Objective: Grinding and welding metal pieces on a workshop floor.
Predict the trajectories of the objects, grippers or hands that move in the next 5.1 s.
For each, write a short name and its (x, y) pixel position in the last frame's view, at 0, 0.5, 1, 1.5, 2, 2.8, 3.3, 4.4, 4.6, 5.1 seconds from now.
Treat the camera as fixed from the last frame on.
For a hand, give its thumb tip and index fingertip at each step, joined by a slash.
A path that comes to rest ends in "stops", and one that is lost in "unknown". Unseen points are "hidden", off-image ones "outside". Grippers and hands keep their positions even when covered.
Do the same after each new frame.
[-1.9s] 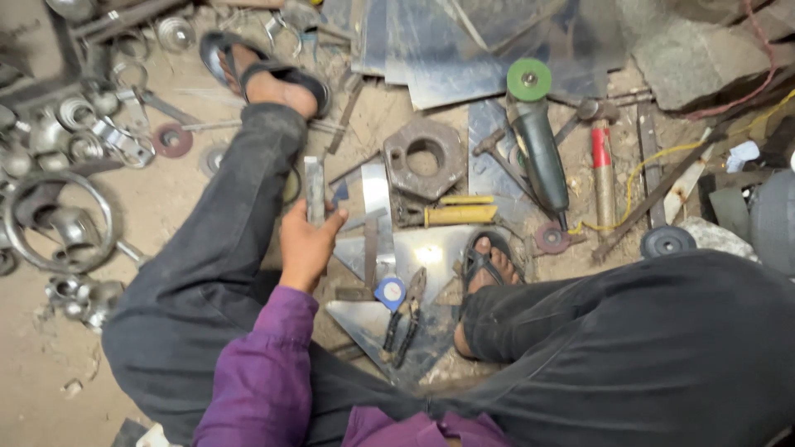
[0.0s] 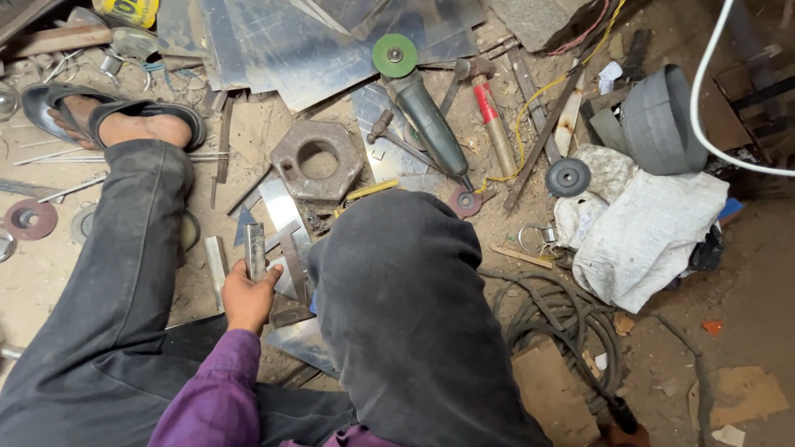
short square steel tube: (256, 252) (264, 256) (308, 224) (315, 214) stops
yellow and black welding electrode holder: hidden hidden hidden (473, 172) (410, 156) (376, 207) (373, 204) (361, 201) stops
left hand: (279, 269)/(266, 270) (284, 276)/(268, 273) (325, 247)/(312, 243) (328, 238)/(306, 217) (325, 231)/(305, 217) (318, 235)/(304, 213) (320, 229)/(303, 216) (322, 229)/(305, 218) (322, 229)/(306, 220) (316, 225)/(307, 222)

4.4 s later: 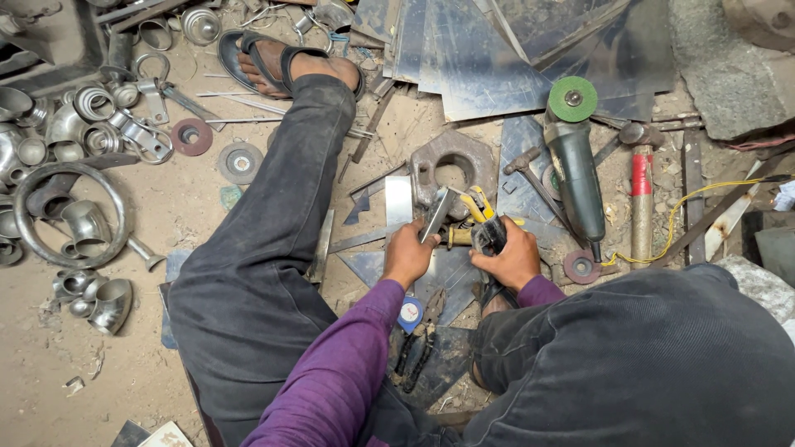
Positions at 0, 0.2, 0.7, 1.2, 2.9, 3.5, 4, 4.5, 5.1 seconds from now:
left hand: (437, 236)/(422, 218) (437, 237)/(422, 219) (432, 230)/(420, 221) (425, 224)/(431, 228) (423, 228)/(432, 236) (422, 225)/(432, 236) (423, 246)/(429, 240) (424, 227)/(434, 235) (422, 224)/(433, 235)

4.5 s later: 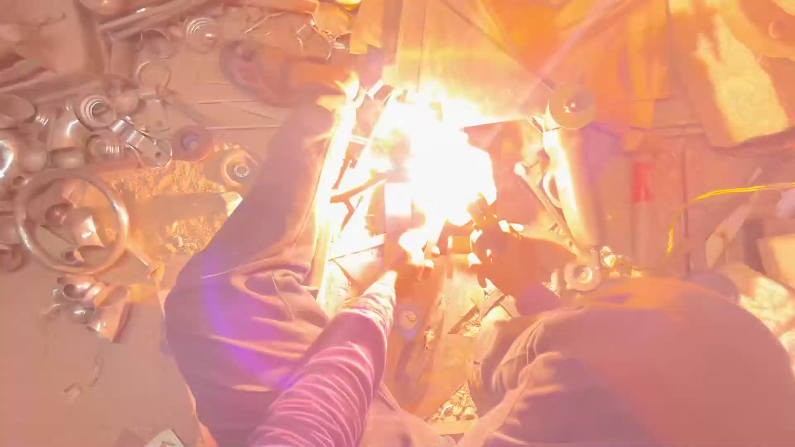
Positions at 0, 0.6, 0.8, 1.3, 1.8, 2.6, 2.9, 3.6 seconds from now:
yellow and black welding electrode holder: (486, 231) (498, 229) (497, 230) (497, 232) (489, 231) (487, 231) (487, 233) (502, 230)
left hand: (424, 230)/(433, 239) (421, 228)/(433, 238) (421, 228)/(433, 240) (431, 235)/(433, 234) (443, 238)/(430, 225) (443, 237)/(436, 234) (441, 239)/(434, 240) (437, 235)/(426, 221)
right hand: (467, 267)/(484, 247) (477, 251)/(498, 231) (476, 253)/(496, 229) (477, 254)/(494, 234) (472, 257)/(490, 233) (469, 260)/(489, 238) (469, 258)/(487, 236) (480, 249)/(504, 232)

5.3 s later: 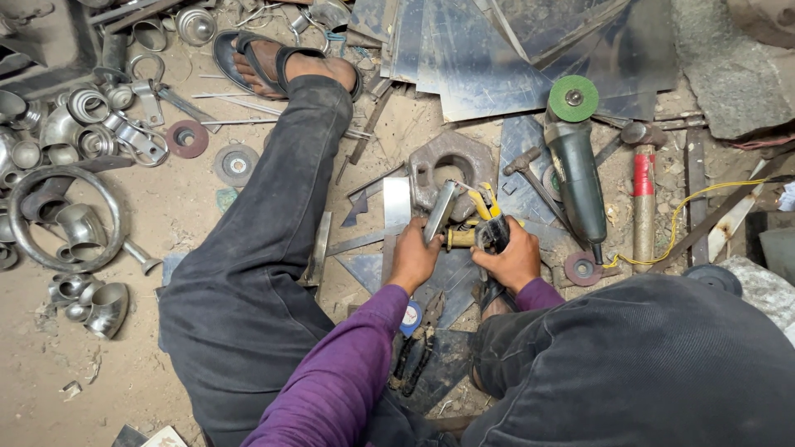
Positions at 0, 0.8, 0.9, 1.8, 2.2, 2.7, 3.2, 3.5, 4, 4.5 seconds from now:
short square steel tube: (440, 210) (436, 210) (437, 210) (445, 212) (440, 213) (439, 213) (436, 217) (437, 214) (441, 206) (461, 198)
yellow and black welding electrode holder: (491, 223) (487, 220) (490, 223) (496, 225) (491, 226) (491, 225) (488, 225) (510, 223) (517, 229) (564, 237)
left hand: (440, 236)/(426, 225) (438, 233)/(426, 223) (438, 234)/(425, 223) (442, 239)/(427, 219) (438, 240)/(426, 221) (437, 240)/(425, 222) (438, 239)/(425, 220) (435, 238)/(423, 220) (438, 235)/(427, 220) (458, 227)/(441, 209)
right hand: (473, 249)/(495, 227) (469, 247)/(490, 224) (473, 246)/(494, 225) (477, 248)/(497, 228) (473, 250)/(492, 228) (471, 251)/(493, 230) (469, 252)/(492, 228) (485, 243)/(507, 227) (493, 247)/(514, 231) (529, 248)/(558, 228)

